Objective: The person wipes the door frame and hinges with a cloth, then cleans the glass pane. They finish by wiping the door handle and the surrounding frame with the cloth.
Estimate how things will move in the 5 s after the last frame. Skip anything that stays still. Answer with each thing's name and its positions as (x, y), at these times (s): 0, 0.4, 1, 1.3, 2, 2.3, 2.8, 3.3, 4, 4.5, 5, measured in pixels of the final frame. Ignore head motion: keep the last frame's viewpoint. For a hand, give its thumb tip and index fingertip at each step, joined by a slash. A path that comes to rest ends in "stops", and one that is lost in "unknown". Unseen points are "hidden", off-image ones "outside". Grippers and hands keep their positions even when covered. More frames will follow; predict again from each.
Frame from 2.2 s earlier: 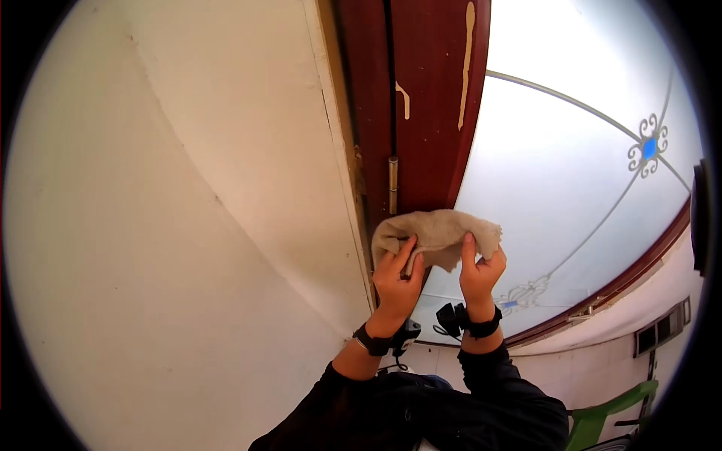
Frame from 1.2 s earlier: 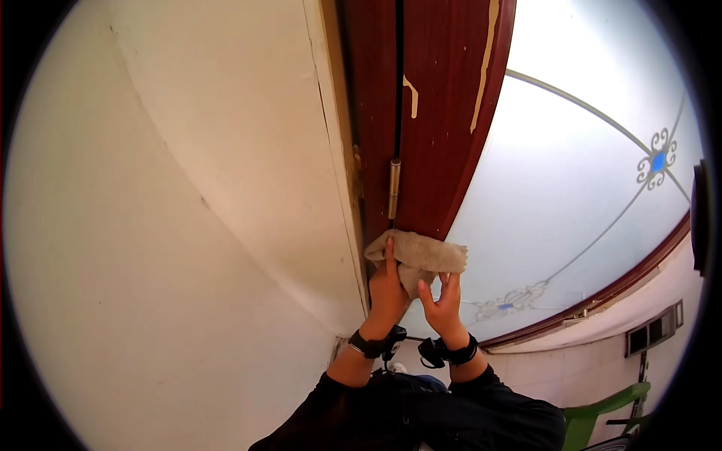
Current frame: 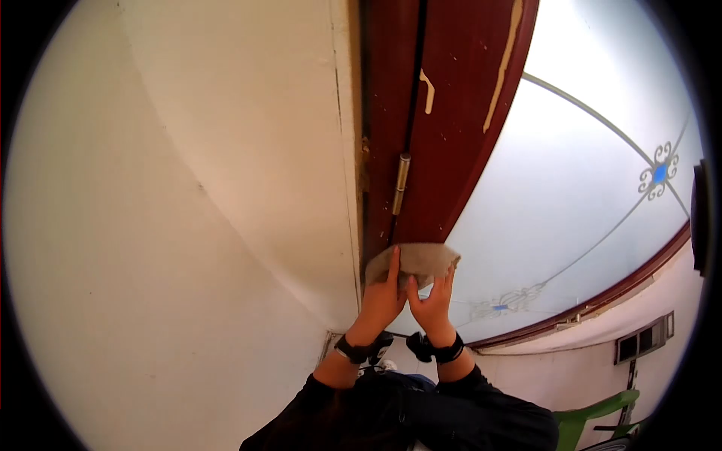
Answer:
beige cleaning cloth: (415, 262) (402, 285) (412, 296) (395, 298) (394, 294) (407, 296) (438, 292) (435, 259) (424, 252) (413, 272) (411, 276)
left hand: (404, 286)/(391, 245) (400, 301)/(390, 267) (394, 307)/(401, 290) (377, 292)/(384, 281) (387, 296)/(386, 280) (389, 295)/(396, 284) (397, 295)/(401, 280) (405, 292)/(395, 258) (392, 278)/(384, 246) (396, 292)/(383, 261) (394, 292)/(381, 262)
right hand: (414, 279)/(431, 258) (413, 279)/(421, 273) (410, 311)/(409, 303) (411, 327)/(413, 323) (396, 333)/(397, 347) (408, 324)/(396, 320) (431, 302)/(428, 291) (433, 272)/(437, 258) (434, 259)/(448, 242) (423, 283)/(432, 268) (421, 288)/(428, 276)

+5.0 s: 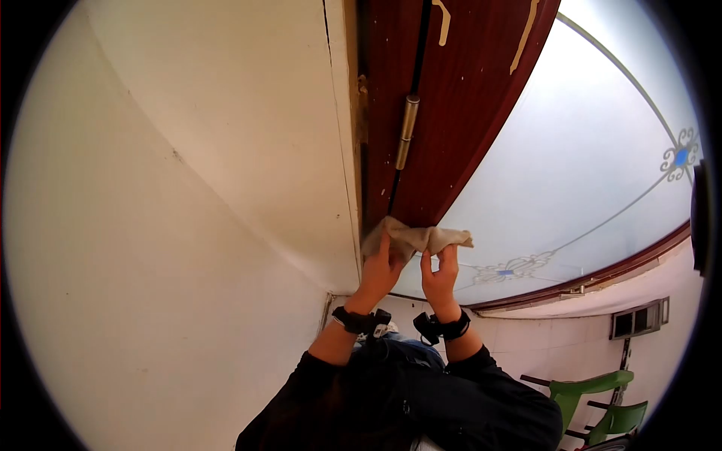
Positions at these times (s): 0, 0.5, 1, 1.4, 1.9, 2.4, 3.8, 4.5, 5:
beige cleaning cloth: (415, 239) (406, 254) (406, 262) (414, 255) (418, 241) (411, 257) (426, 243) stops
left hand: (397, 256)/(383, 224) (396, 274)/(379, 242) (392, 257)/(384, 244) (391, 249)/(385, 238) (390, 242)/(394, 239) (398, 256)/(399, 251) (393, 248)/(398, 244) (393, 250)/(398, 246) (392, 249)/(396, 250)
right hand: (426, 252)/(435, 239) (415, 262)/(419, 255) (411, 273)/(412, 269) (425, 266)/(423, 261) (423, 241)/(421, 242) (412, 255)/(412, 261) (417, 256)/(434, 239) stops

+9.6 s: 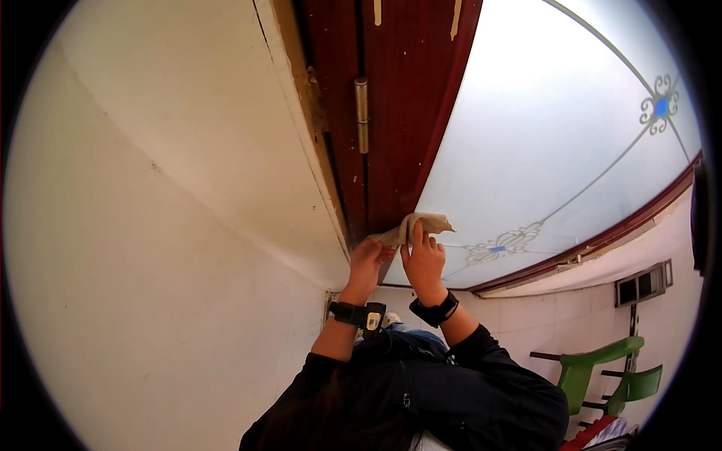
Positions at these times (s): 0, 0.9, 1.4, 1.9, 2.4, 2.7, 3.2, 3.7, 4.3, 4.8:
beige cleaning cloth: (408, 228) (411, 231) (411, 230) (410, 228) (410, 229) (410, 230) (410, 231) (410, 230) (408, 203) (390, 231)
left hand: (379, 241)/(380, 244) (385, 243)/(387, 244) (385, 243)/(386, 245) (385, 247)/(385, 243) (385, 248)/(385, 243) (384, 244)/(385, 245) (383, 242)/(385, 244) (384, 246)/(383, 243) (374, 214)/(373, 214) (376, 241)/(376, 233)
right hand: (407, 243)/(419, 220) (423, 241)/(417, 220) (423, 238)/(421, 222) (420, 238)/(417, 221) (420, 240)/(419, 221) (420, 241)/(420, 221) (419, 241)/(419, 222) (417, 242)/(418, 222) (408, 221)/(419, 191) (399, 241)/(389, 224)

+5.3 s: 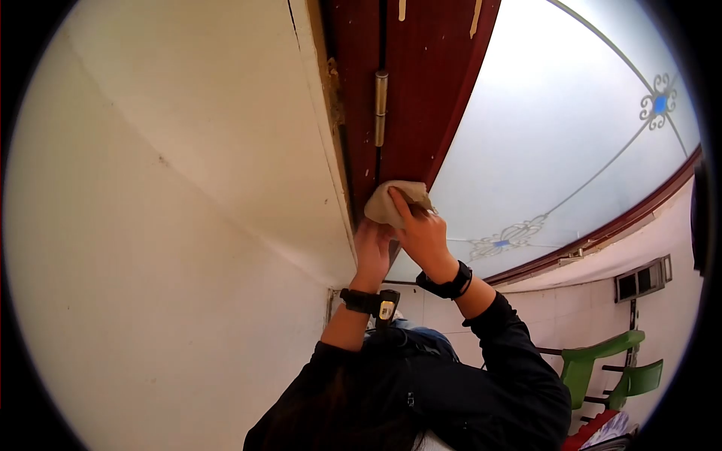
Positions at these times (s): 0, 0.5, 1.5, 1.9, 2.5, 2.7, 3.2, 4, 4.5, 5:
beige cleaning cloth: (395, 201) (383, 217) (395, 199) (389, 223) (380, 243) (392, 241) (400, 260) (401, 259) (397, 234) (391, 232)
left hand: (378, 226)/(379, 211) (401, 249)/(397, 230) (390, 222)/(371, 202) (393, 233)/(383, 216) (383, 241)/(383, 236) (389, 246)/(393, 238) (375, 249)/(386, 247) (375, 248)/(382, 245) (374, 233)/(382, 225) (384, 242)/(383, 231)
right hand: (400, 219)/(395, 188) (391, 229)/(378, 198) (406, 214)/(404, 180) (400, 230)/(394, 206) (389, 257)/(390, 238) (400, 241)/(394, 238) (406, 260)/(400, 248) (416, 254)/(412, 249) (407, 230)/(410, 227) (401, 226)/(405, 230)

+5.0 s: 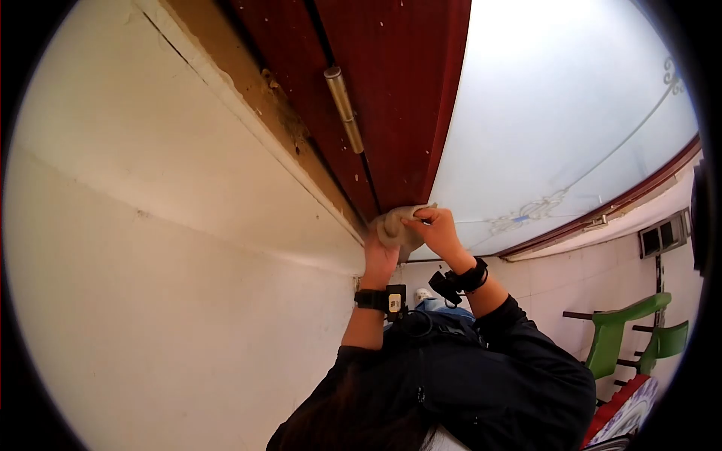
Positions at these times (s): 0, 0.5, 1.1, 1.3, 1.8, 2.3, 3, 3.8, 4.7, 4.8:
beige cleaning cloth: (399, 227) (399, 240) (405, 220) (403, 226) (400, 240) (407, 227) (412, 213) (437, 170) (418, 251) (415, 253)
left hand: (395, 236)/(391, 225) (392, 240)/(395, 232) (391, 224)/(388, 217) (393, 232)/(391, 223) (395, 244)/(392, 232) (379, 227)/(392, 215) (391, 213)/(396, 202) (377, 187)/(392, 180) (404, 260)/(406, 253) (401, 265)/(401, 258)
right hand: (408, 221)/(413, 224) (407, 233)/(408, 231) (417, 215)/(419, 217) (417, 219)/(420, 221) (414, 232)/(410, 231) (421, 216)/(418, 214) (425, 200)/(436, 213) (445, 169)/(453, 159) (434, 242)/(430, 237) (437, 246)/(434, 244)

